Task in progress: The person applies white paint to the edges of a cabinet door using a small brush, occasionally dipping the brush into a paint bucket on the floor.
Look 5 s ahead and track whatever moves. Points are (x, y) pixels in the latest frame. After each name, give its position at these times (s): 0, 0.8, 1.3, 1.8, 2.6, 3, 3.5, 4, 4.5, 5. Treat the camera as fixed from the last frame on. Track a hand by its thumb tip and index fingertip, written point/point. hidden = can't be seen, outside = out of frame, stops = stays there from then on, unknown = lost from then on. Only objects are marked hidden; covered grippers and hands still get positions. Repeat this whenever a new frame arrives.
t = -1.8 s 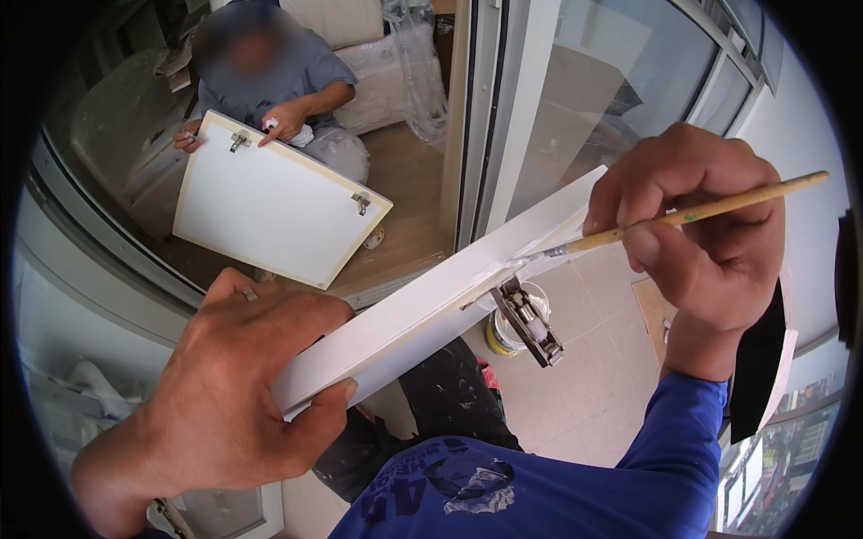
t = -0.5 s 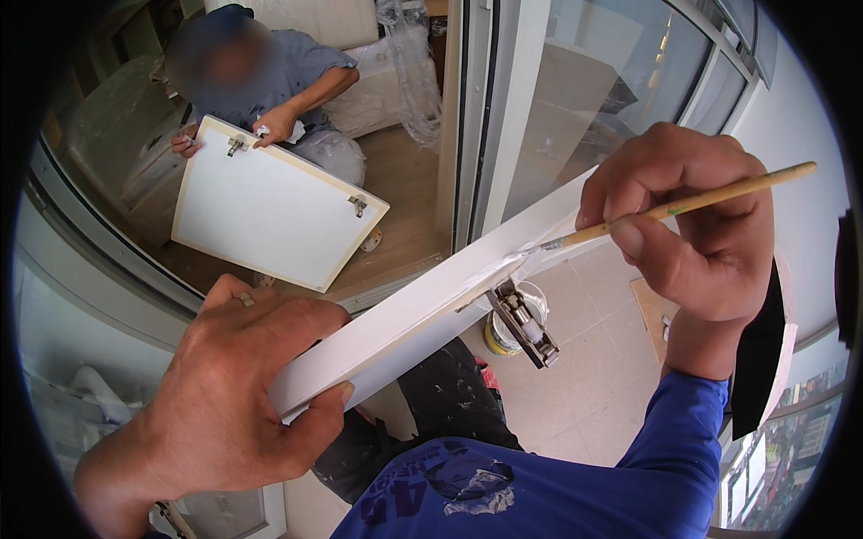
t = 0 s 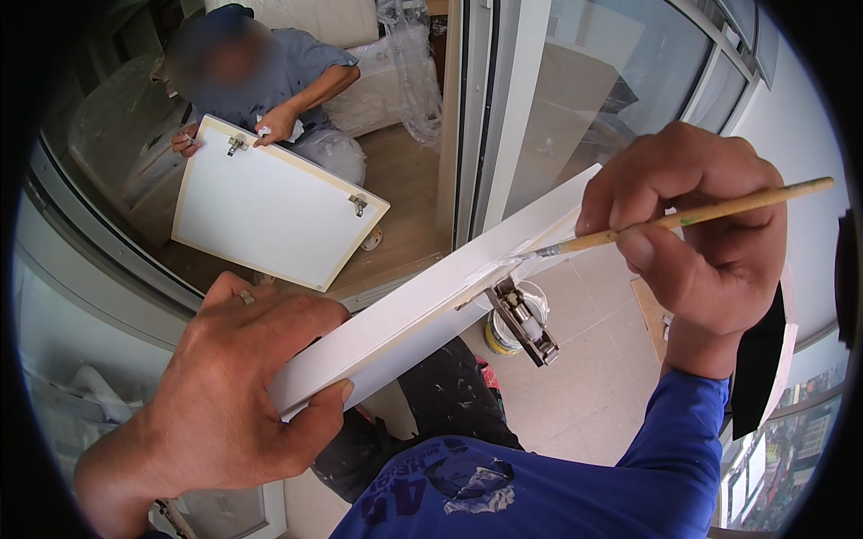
white cabinet door with metal hinges: (429, 315) (430, 316) (427, 319) (429, 317) (426, 318) (416, 327) (388, 346) (375, 344) (309, 332) (263, 326)
small wooden-handled paintbrush: (677, 220) (679, 221) (673, 211) (684, 211) (691, 211) (678, 234) (666, 271) (686, 257) (596, 208) (399, 215)
left hand: (320, 400)/(332, 333) (322, 402)/(332, 338) (321, 406)/(331, 341) (320, 407)/(331, 341) (316, 405)/(326, 340) (309, 412)/(316, 349) (287, 426)/(291, 366) (271, 427)/(274, 360) (221, 413)/(222, 348) (191, 395)/(194, 338)
right hand: (638, 252)/(632, 226) (632, 258)/(630, 227) (645, 241)/(633, 217) (657, 244)/(645, 219) (666, 239)/(655, 213) (637, 268)/(633, 239) (606, 316)/(609, 272) (625, 304)/(620, 257) (502, 279)/(508, 223) (338, 284)/(356, 230)

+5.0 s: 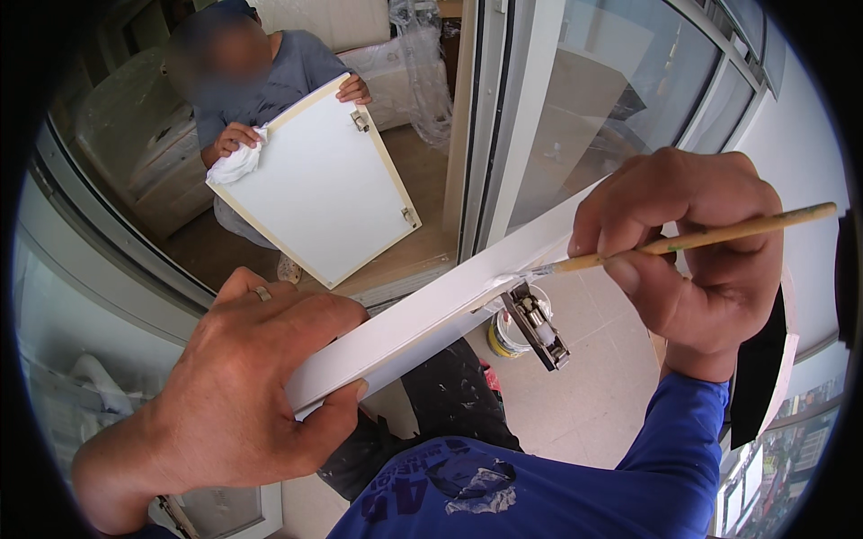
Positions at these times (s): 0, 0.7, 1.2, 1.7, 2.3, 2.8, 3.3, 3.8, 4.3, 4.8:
white cabinet door with metal hinges: (441, 315) (420, 308) (408, 300) (382, 303) (369, 280) (363, 280) (359, 298) (341, 301) (333, 297) (329, 299)
small wooden-handled paintbrush: (672, 244) (702, 188) (722, 148) (637, 122) (617, 69) hidden (687, 227) (642, 210) (641, 261) (646, 262)
left hand: (336, 396)/(349, 332) (298, 396)/(310, 328) (278, 391)/(293, 315) (265, 380)/(282, 299) (257, 362)/(279, 270) (246, 350)/(272, 265) (247, 352)/(259, 273) (243, 337)/(256, 255) (254, 326)/(262, 247) (255, 335)/(265, 257)
right hand: (624, 275)/(628, 244) (681, 219)/(669, 189) (738, 155)/(692, 131) (672, 194)/(582, 117) (700, 215)/(549, 111) unknown

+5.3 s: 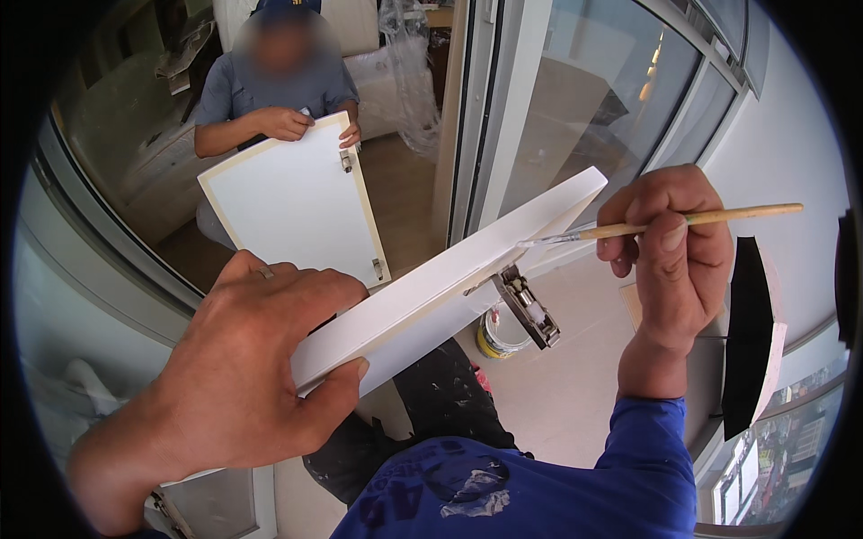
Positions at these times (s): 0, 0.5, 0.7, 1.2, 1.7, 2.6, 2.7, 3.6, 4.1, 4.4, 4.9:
white cabinet door with metal hinges: (418, 321) (403, 316) (401, 317) (400, 317) (369, 336) (347, 346) (338, 343) (315, 360) (300, 359) (326, 348) (321, 358)
small wooden-handled paintbrush: (661, 224) (646, 208) (640, 214) (650, 207) (666, 284) (537, 279) (533, 278) hidden hidden hidden hidden
left hand: (336, 379)/(347, 317) (323, 376)/(335, 313) (324, 375)/(335, 311) (321, 377)/(331, 313) (321, 371)/(332, 321) (239, 417)/(202, 366) (206, 434)/(162, 392) (102, 473)/(77, 443) (129, 468)/(113, 442) (136, 456)/(117, 435) (140, 446)/(123, 423)
right hand: (671, 227)/(635, 215) (641, 205)/(616, 200) (631, 216)/(605, 212) (643, 207)/(618, 202) (696, 342)/(679, 269) (543, 246)/(528, 233) (539, 244)/(524, 232) (536, 241)/(521, 237) (533, 246)/(528, 239) (506, 387)/(502, 385) (564, 316)/(553, 315)

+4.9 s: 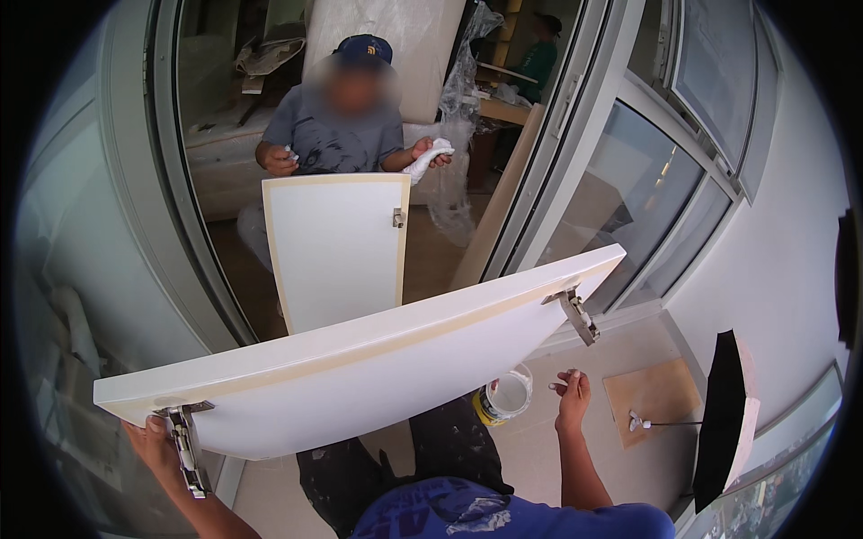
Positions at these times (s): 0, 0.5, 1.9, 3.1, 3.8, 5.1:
white cabinet door with metal hinges: (375, 377) (363, 378) (322, 366) (292, 366) (301, 372) (329, 360)
small wooden-handled paintbrush: hidden (562, 348) (489, 276) (455, 288) (435, 314) (439, 310)
left hand: (148, 415)/(125, 384) (135, 418)/(121, 385) (114, 474)/(98, 440) (133, 497)/(109, 477) (117, 506)/(86, 480) outside/(115, 484)
right hand: (576, 374)/(566, 374) (541, 348)/(553, 325) (458, 281)/(463, 255) (429, 291)/(433, 269) (413, 310)/(415, 294) (420, 310)/(425, 293)

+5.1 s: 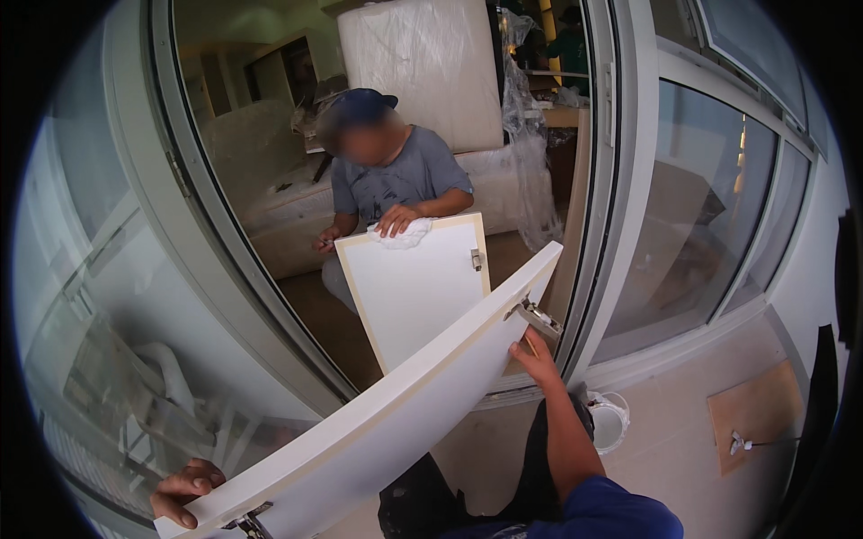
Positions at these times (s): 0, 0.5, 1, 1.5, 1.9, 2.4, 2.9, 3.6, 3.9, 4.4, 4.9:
white cabinet door with metal hinges: (398, 418) (401, 428) (376, 435) (370, 428) (380, 414) (384, 397) (377, 387) (375, 380) (375, 378) (381, 391) (390, 417)
small wooden-handled paintbrush: (530, 344) (529, 345) (533, 346) (537, 347) (560, 358) (601, 422) (619, 430) hidden hidden hidden hidden
left hand: outside/(186, 514) outside (192, 538)/(146, 459) (180, 505)/(158, 469) (180, 496)/(156, 462) (149, 479)/(130, 449) (140, 481)/(130, 463) (145, 478)/(137, 450) (148, 467)/(136, 435) (145, 460)/(132, 429) (170, 493)/(152, 465)
right hand: (509, 347)/(516, 326) (511, 345)/(513, 325) (515, 347)/(519, 327) (511, 344)/(515, 326) (543, 362)/(549, 350) (617, 410)/(603, 404) (619, 427)/(618, 426) (600, 426)/(598, 430) (600, 425)/(599, 432) (600, 425)/(599, 429) (617, 443)/(617, 440)

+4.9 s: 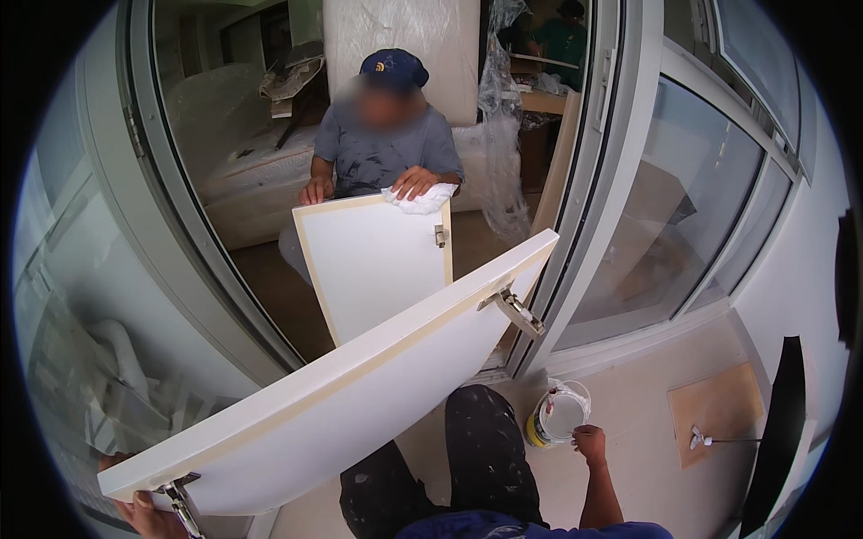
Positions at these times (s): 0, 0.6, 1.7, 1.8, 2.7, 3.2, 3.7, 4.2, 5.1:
small wooden-handled paintbrush: hidden hidden (597, 313) (587, 321) (584, 336) (589, 352) (586, 340) (550, 370) (535, 386)
right hand: (576, 434)/(575, 431) (601, 434)/(597, 429) (607, 319)/(606, 303) (590, 326)/(594, 309) (572, 340)/(587, 322) (573, 347)/(588, 338) (571, 332)/(576, 327) (523, 364)/(533, 356) (514, 371)/(518, 369)

